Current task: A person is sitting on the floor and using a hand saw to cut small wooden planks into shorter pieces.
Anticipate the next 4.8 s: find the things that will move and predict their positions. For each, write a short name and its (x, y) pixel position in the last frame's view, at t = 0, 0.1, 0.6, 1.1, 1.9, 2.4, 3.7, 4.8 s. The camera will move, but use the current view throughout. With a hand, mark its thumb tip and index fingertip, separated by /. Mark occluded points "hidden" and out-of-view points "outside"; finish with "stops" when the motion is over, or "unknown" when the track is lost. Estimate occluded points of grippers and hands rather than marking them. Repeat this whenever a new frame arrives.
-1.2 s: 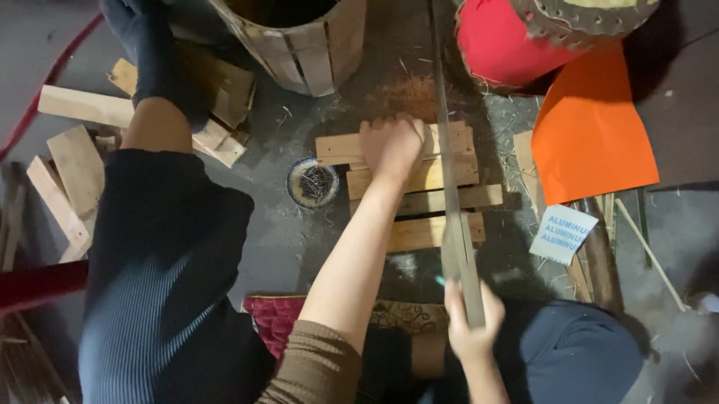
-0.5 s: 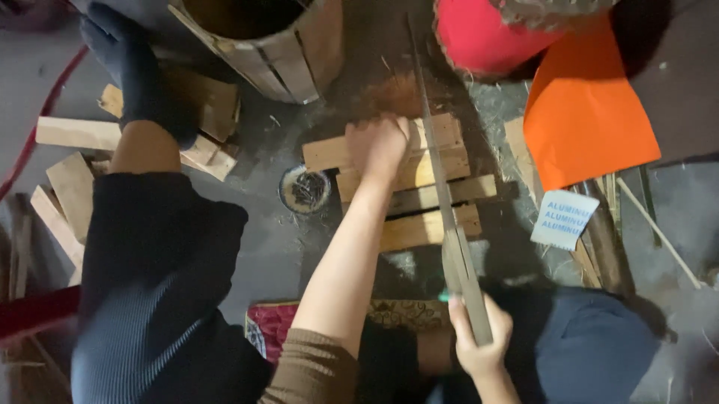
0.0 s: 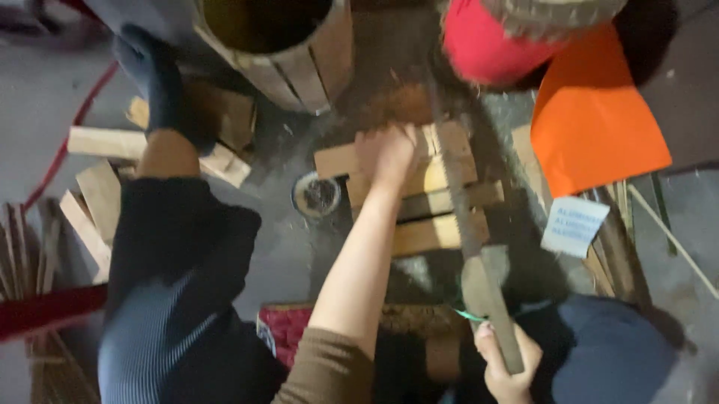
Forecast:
hand saw with wooden handle: (461, 208) (486, 208) (472, 215) (475, 201) (471, 199) (458, 219) (456, 203) (454, 205)
small wooden plank with saw notch: (389, 150) (389, 155) (391, 153) (392, 157) (394, 181) (387, 162) (394, 159) (392, 158)
left hand: (404, 131)/(397, 144) (403, 131)/(398, 143) (403, 127)/(398, 138) (427, 167)/(414, 138) (426, 181)/(415, 150) (415, 164)/(405, 142) (399, 134)/(392, 146) (408, 131)/(398, 150)
right hand: (487, 337)/(482, 339) (498, 350)/(498, 348) (501, 331)/(502, 331) (501, 339)/(500, 337) (499, 346)/(497, 347) (488, 342)/(487, 342) (480, 328)/(475, 330) (469, 328)/(467, 324)

